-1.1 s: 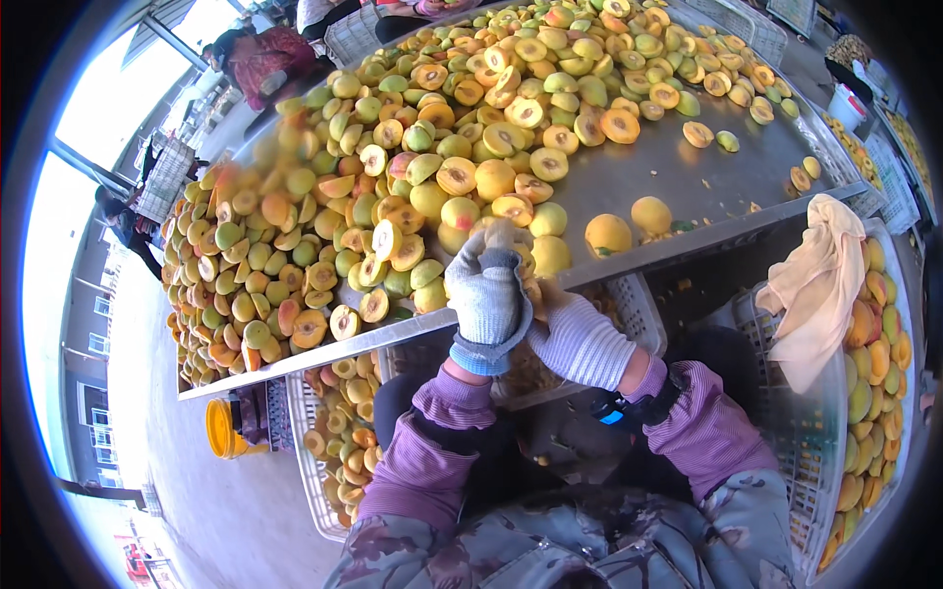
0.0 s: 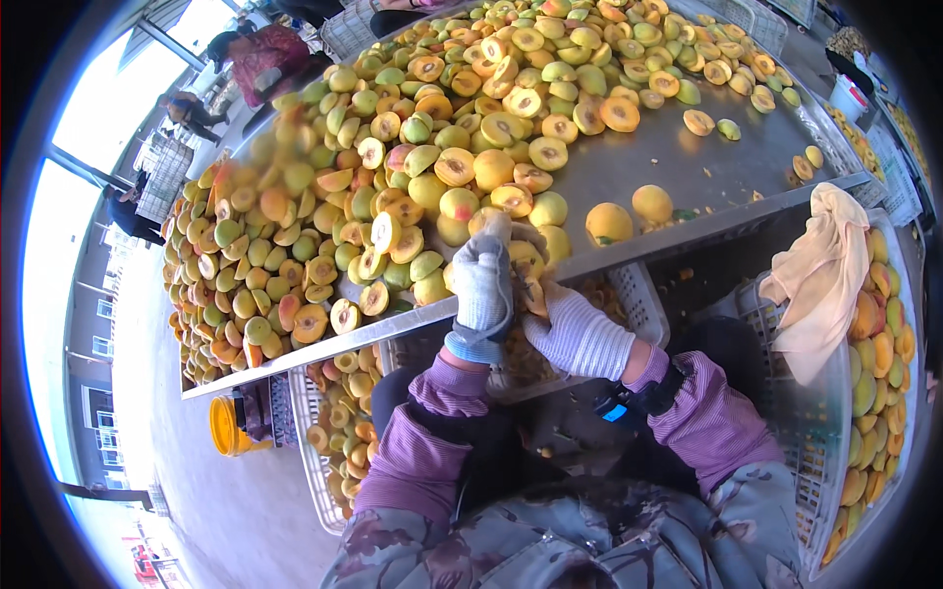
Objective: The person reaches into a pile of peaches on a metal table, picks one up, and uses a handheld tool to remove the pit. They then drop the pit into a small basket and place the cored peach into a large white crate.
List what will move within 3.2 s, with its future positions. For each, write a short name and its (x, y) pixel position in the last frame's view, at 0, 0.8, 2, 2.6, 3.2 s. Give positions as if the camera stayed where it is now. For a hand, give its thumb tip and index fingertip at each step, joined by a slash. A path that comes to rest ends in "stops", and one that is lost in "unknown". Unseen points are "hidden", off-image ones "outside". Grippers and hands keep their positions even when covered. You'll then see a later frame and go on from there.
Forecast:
yellow peach half: (526, 258) (535, 249) (542, 250) (545, 276) (544, 258)
left hand: (490, 219)/(525, 233) (517, 244)/(540, 231) (532, 221)/(538, 216) (530, 247)/(545, 238) (526, 218)/(545, 230)
right hand: (520, 321)/(517, 304) (529, 319)/(528, 312) (526, 306)/(533, 324) (518, 332)/(530, 347) (540, 313)/(548, 288)

